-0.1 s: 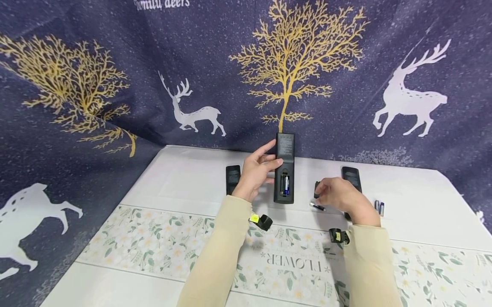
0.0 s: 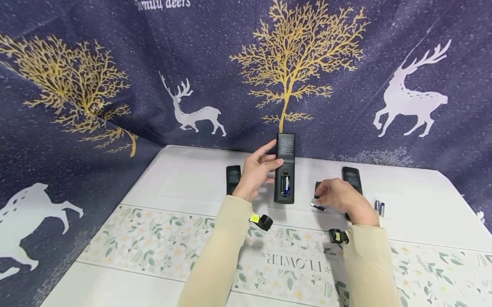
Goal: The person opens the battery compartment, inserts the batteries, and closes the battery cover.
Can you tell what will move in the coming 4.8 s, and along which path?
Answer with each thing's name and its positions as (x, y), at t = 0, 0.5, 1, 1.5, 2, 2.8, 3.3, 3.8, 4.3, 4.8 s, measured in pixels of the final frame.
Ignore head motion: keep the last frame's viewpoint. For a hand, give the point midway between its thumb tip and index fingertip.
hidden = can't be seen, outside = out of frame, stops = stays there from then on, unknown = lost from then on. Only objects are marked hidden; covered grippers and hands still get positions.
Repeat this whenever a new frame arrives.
blue and silver battery: (317, 206) (315, 205) (314, 205) (314, 203) (313, 196) (308, 180) (299, 177) (289, 181) (285, 184) (285, 184)
right hand: (317, 201) (316, 205) (315, 208) (314, 206) (310, 195) (309, 177) (299, 172) (289, 175) (286, 178) (286, 179)

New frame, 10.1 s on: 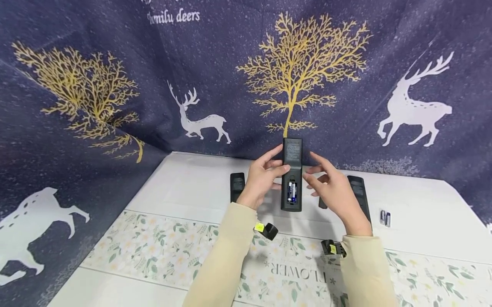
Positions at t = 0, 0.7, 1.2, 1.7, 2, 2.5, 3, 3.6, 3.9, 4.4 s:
black battery cover: (322, 204) (322, 204) (322, 197) (322, 195) (320, 196) (321, 198) (319, 201) (317, 209) (316, 206) (314, 198)
right hand: (307, 164) (315, 180) (321, 190) (322, 194) (321, 198) (322, 196) (320, 199) (317, 201) (315, 199) (314, 190)

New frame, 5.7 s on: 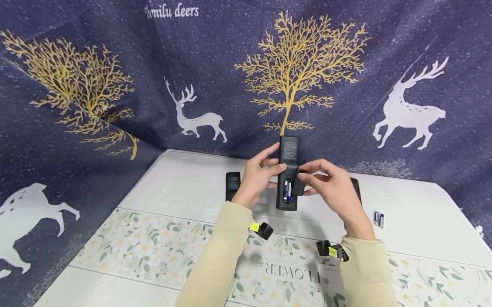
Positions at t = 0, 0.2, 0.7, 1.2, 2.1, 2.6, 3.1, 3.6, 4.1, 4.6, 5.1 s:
black remote with squared ends: (288, 173) (288, 173) (287, 172) (288, 172) (288, 173) (288, 173) (289, 173) (289, 174) (290, 174) (288, 179) (287, 185)
black battery cover: (299, 184) (294, 186) (290, 189) (288, 191) (288, 190) (288, 191) (289, 191) (289, 192) hidden hidden hidden
left hand: (282, 154) (283, 154) (281, 153) (281, 153) (282, 152) (283, 153) (283, 153) (283, 154) (284, 155) (284, 160) (283, 167)
right hand: (300, 173) (296, 175) (292, 178) (292, 180) (297, 162) (296, 163) (296, 163) (296, 164) (295, 164) (295, 170) (293, 176)

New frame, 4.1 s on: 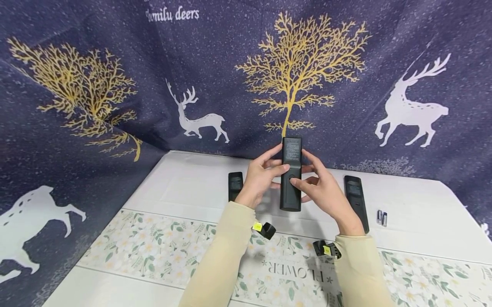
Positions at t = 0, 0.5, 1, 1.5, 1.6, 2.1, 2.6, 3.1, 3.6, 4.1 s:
black remote with squared ends: (291, 174) (291, 178) (290, 185) (290, 191) (290, 193) (289, 197) (289, 199) (290, 200) (289, 201) (289, 196)
left hand: (285, 155) (285, 160) (284, 167) (284, 174) (284, 176) (283, 180) (283, 183) (282, 185) (280, 185) (280, 181)
right hand: (297, 164) (296, 169) (295, 175) (293, 183) (293, 184) (292, 188) (290, 192) stops

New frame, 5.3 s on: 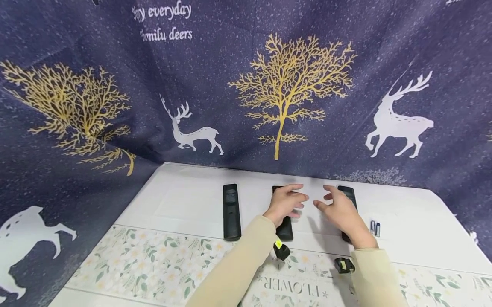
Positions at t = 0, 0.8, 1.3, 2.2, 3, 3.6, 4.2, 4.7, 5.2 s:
black remote with rounded ends: (350, 202) (350, 202) (350, 202) (349, 216) (340, 211) (328, 194) (313, 193) (305, 196) (303, 196)
left hand: (306, 192) (334, 196) (344, 199) (345, 200) (338, 192) (326, 172) (308, 171) (298, 175) (297, 173)
right hand: (319, 194) (352, 198) (358, 204) (356, 209) (344, 206) (332, 192) (316, 196) (306, 201) (304, 202)

